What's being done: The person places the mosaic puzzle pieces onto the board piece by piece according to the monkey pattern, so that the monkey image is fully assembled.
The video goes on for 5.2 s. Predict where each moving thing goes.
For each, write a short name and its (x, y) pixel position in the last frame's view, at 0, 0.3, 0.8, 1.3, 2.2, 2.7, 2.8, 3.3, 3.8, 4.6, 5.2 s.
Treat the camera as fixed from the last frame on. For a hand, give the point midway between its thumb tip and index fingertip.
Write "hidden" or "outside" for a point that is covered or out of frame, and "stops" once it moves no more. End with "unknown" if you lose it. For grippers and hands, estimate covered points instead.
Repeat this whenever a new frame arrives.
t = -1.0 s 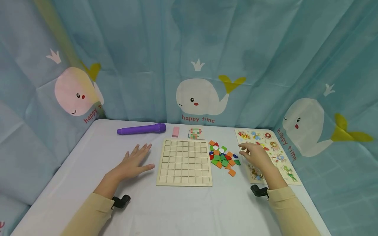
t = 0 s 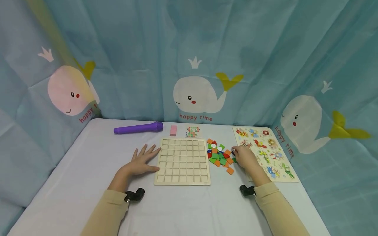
blue semicircle tile: (233, 153) (233, 153) (217, 150) (203, 151) stops
orange square tile: (227, 152) (227, 152) (227, 152) (227, 152) (227, 152) (227, 152) (227, 152) (228, 153) (214, 150) (197, 151) (196, 153)
right hand: (230, 151) (230, 153) (214, 151) (199, 152) (204, 151) (222, 148) (224, 149) (225, 153) (213, 148) (194, 151) (196, 148)

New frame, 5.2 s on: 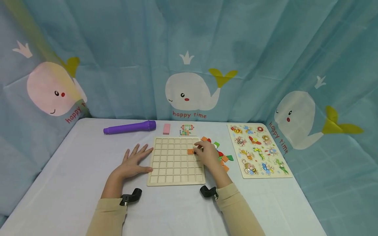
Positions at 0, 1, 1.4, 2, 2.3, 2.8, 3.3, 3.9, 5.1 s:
red quarter-circle tile: (209, 140) (209, 140) (209, 140) (207, 139) (205, 139) (193, 144) (190, 146) stops
right hand: (190, 147) (207, 139) (205, 142) (204, 142) (203, 139) (190, 144) (187, 147) (193, 147) (216, 152)

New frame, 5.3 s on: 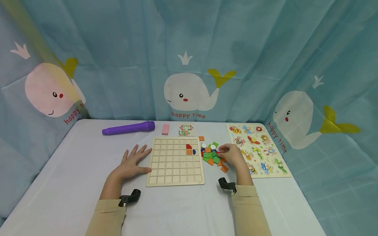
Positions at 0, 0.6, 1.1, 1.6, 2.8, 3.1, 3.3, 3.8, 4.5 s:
red quarter-circle tile: (219, 153) (220, 149) (216, 144) (203, 150) (189, 158) stops
right hand: (215, 153) (214, 149) (210, 145) (200, 148) (186, 157) (185, 156) (185, 156) (200, 150) (203, 155)

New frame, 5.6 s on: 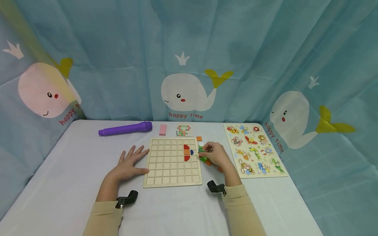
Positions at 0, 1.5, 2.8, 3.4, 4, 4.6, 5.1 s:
green square tile: (201, 150) (180, 159) stops
white round eye tile: (210, 147) (210, 147) (210, 147) (210, 148) (210, 144) (197, 147) (185, 151)
right hand: (197, 154) (177, 157) (204, 148) (204, 148) (205, 142) (192, 145) (181, 149)

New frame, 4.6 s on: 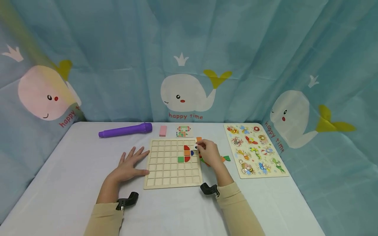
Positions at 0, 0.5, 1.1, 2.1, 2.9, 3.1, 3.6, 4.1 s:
white round eye tile: (197, 147) (185, 152) (182, 153) stops
right hand: (192, 145) (181, 150) (178, 152) (187, 146) (205, 145) stops

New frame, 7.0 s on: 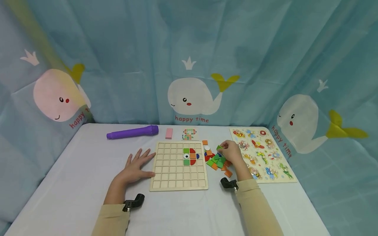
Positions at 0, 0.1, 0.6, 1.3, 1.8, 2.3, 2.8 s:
light green square tile: (219, 147) (218, 147) (204, 147) (186, 148) (181, 150) stops
right hand: (216, 150) (215, 149) (201, 145) (182, 147) (177, 149) (177, 148) (191, 147)

